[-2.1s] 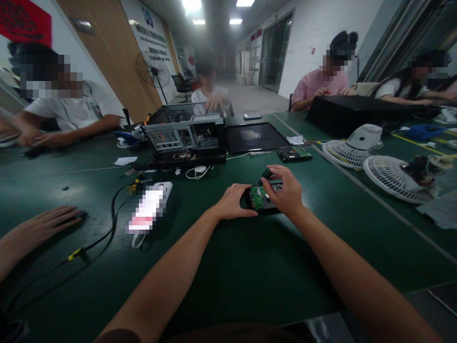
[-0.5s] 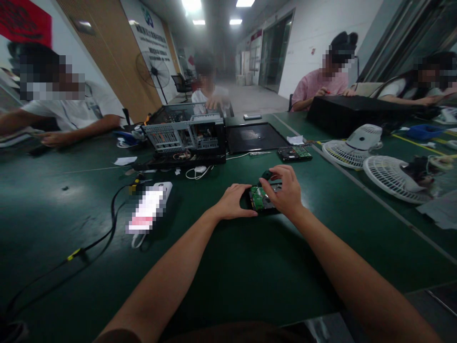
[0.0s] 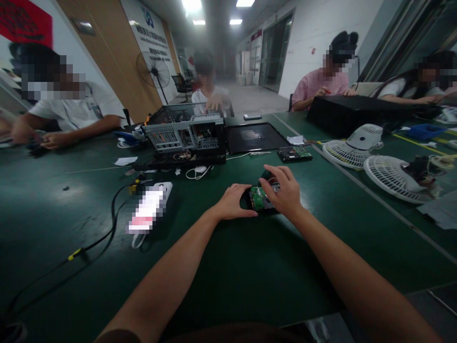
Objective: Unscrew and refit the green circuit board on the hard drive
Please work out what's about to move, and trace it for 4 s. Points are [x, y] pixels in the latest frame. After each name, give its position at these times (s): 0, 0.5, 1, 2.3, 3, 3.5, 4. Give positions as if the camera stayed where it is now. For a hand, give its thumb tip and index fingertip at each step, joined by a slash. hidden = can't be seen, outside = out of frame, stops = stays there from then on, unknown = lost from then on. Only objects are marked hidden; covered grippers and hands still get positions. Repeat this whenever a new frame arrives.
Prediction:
hard drive with green circuit board: [265, 199] [263, 200] [263, 199] [271, 198] [271, 198] [264, 198] [260, 188]
screwdriver with green-black handle: [266, 176] [266, 177] [266, 177] [314, 190] [328, 196] hidden hidden
right hand: [265, 181]/[265, 167] [263, 182]/[263, 166] [263, 184]/[264, 165] [290, 177]/[290, 171] [295, 180]/[296, 180] [268, 187]/[268, 187] [257, 200]/[258, 201]

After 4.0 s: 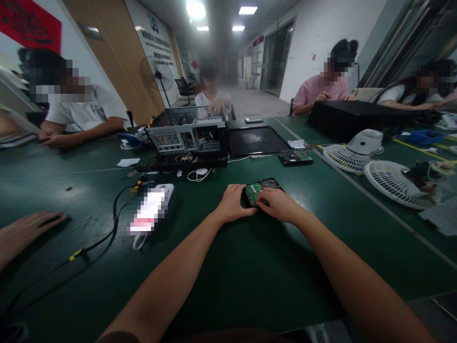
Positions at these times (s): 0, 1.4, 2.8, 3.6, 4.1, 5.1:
hard drive with green circuit board: [261, 191] [260, 190] [258, 187] [258, 189] [258, 190] [252, 186]
screwdriver with green-black handle: hidden hidden [291, 198] [280, 188] [285, 185] [284, 173]
left hand: [256, 210]/[249, 186] [256, 211]/[249, 185] [256, 204]/[242, 180] [252, 196]/[248, 183] [254, 206]/[254, 189] [251, 199]/[249, 185]
right hand: [258, 203]/[259, 204] [258, 201]/[259, 203] [278, 187]/[278, 188] [280, 180]/[278, 181] [281, 182]/[285, 175] [278, 178]/[290, 163]

